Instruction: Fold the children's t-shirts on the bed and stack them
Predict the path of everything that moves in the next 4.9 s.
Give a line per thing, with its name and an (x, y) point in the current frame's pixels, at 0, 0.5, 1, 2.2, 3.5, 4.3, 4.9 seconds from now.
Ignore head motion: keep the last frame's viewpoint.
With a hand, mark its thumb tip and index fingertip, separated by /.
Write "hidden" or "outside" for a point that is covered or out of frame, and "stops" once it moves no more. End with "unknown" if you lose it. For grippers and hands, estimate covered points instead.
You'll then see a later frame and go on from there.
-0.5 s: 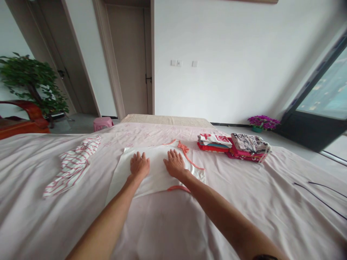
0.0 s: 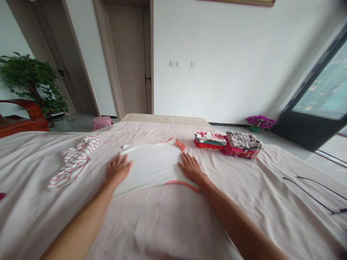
white children's shirt with orange trim and colorful print: (153, 165) (156, 162) (155, 165) (154, 165) (153, 164) (150, 160) (148, 159)
left hand: (131, 162)/(126, 156) (157, 168)/(153, 159) (132, 176)/(132, 164) (115, 191)/(117, 193) (118, 183)/(116, 186) (123, 166)/(123, 164) (120, 167)/(119, 159)
right hand: (179, 163)/(182, 155) (166, 172)/(168, 161) (189, 172)/(189, 161) (199, 177)/(197, 178) (199, 176)/(192, 174) (179, 151)/(180, 154) (176, 151)/(174, 150)

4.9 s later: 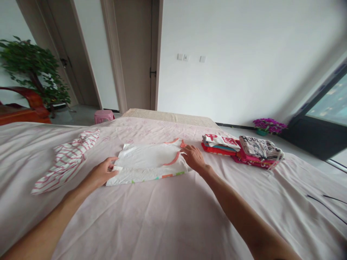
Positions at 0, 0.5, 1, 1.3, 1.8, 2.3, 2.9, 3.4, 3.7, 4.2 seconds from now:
left hand: (118, 171)/(117, 160) (117, 167)/(117, 156) (112, 167)/(113, 157) (128, 170)/(133, 161) (132, 179)/(134, 166) (139, 177)/(141, 163) (174, 186)/(178, 171) (139, 178)/(143, 164) (123, 162)/(123, 154) (128, 143)/(128, 139)
right hand: (182, 155)/(180, 154) (171, 162)/(169, 163) (171, 160)/(171, 161) (166, 165)/(165, 158) (181, 166)/(181, 156) (203, 160)/(200, 162) (203, 163)/(201, 163) (192, 164)/(190, 155) (190, 163)/(188, 159) (185, 138)/(183, 137)

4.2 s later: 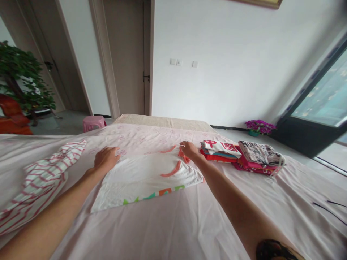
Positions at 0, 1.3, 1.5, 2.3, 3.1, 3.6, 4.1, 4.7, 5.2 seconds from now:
white children's shirt with orange trim and colorful print: (147, 177) (150, 183) (150, 183) (149, 183) (150, 181) (151, 182) (154, 180) (148, 182) (152, 181)
left hand: (120, 155)/(120, 150) (110, 179)/(112, 176) (102, 180)/(109, 182) (112, 182)/(118, 182) (134, 183)/(135, 169) (143, 168)/(144, 161) (135, 177)/(134, 165) (110, 179)/(96, 178) (114, 179)/(106, 181)
right hand: (183, 146)/(181, 144) (193, 171)/(191, 172) (200, 174)/(193, 174) (170, 170)/(170, 172) (172, 174)/(170, 162) (158, 179)/(157, 166) (178, 175)/(178, 163) stops

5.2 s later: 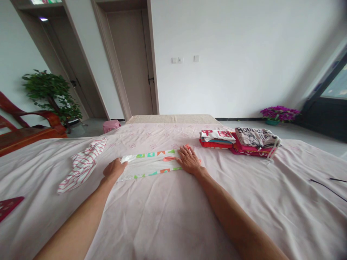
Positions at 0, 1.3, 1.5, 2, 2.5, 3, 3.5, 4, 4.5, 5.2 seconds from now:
white children's shirt with orange trim and colorful print: (155, 164) (175, 160) (176, 160) (173, 160) (167, 161) (166, 161) (170, 161) (167, 161) (152, 163) (160, 161)
left hand: (127, 163)/(122, 164) (175, 151)/(172, 151) (175, 149)/(174, 149) (169, 167)/(167, 157) (151, 160)/(150, 153) (148, 160)/(148, 156) (165, 154)/(165, 154) (161, 152)/(159, 153) unknown
right hand: (177, 159)/(178, 151) (203, 147)/(199, 144) (203, 147)/(199, 144) (184, 155)/(182, 155) (176, 152)/(180, 157) (173, 155)/(177, 156) (173, 152)/(174, 155) (170, 151)/(168, 148) (174, 156)/(172, 156) (165, 159)/(162, 153)

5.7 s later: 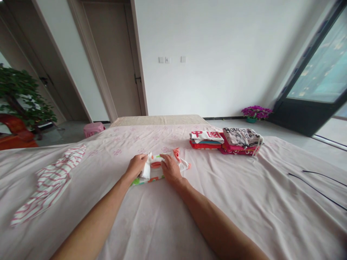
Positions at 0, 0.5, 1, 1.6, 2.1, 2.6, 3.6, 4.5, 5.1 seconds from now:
white children's shirt with orange trim and colorful print: (157, 168) (157, 168) (153, 170) (167, 162) (175, 160) (166, 166) (165, 168) stops
left hand: (147, 158)/(149, 161) (155, 170)/(154, 161) unknown
right hand: (163, 162)/(159, 156) (160, 164)/(157, 157) (156, 171)/(152, 169) (161, 148)/(160, 151) (184, 158)/(182, 153) (172, 170)/(173, 167) (180, 163)/(179, 165) (178, 162)/(179, 163) (167, 168)/(166, 158)

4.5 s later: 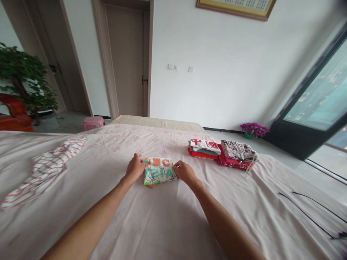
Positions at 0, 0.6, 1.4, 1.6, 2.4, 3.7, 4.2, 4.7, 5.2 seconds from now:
white children's shirt with orange trim and colorful print: (159, 171) (159, 171) (159, 171) (158, 171) (157, 170) hidden hidden (204, 142) (202, 145)
left hand: (144, 163)/(144, 157) (156, 172)/(151, 161) (150, 185)/(153, 179) (151, 185)/(155, 181) (151, 181)/(154, 180) (146, 172)/(149, 171) (150, 170)/(150, 172) stops
right hand: (175, 167)/(176, 168) (164, 171)/(164, 161) (185, 163)/(183, 159) (182, 164)/(180, 163) (169, 165)/(165, 165) unknown

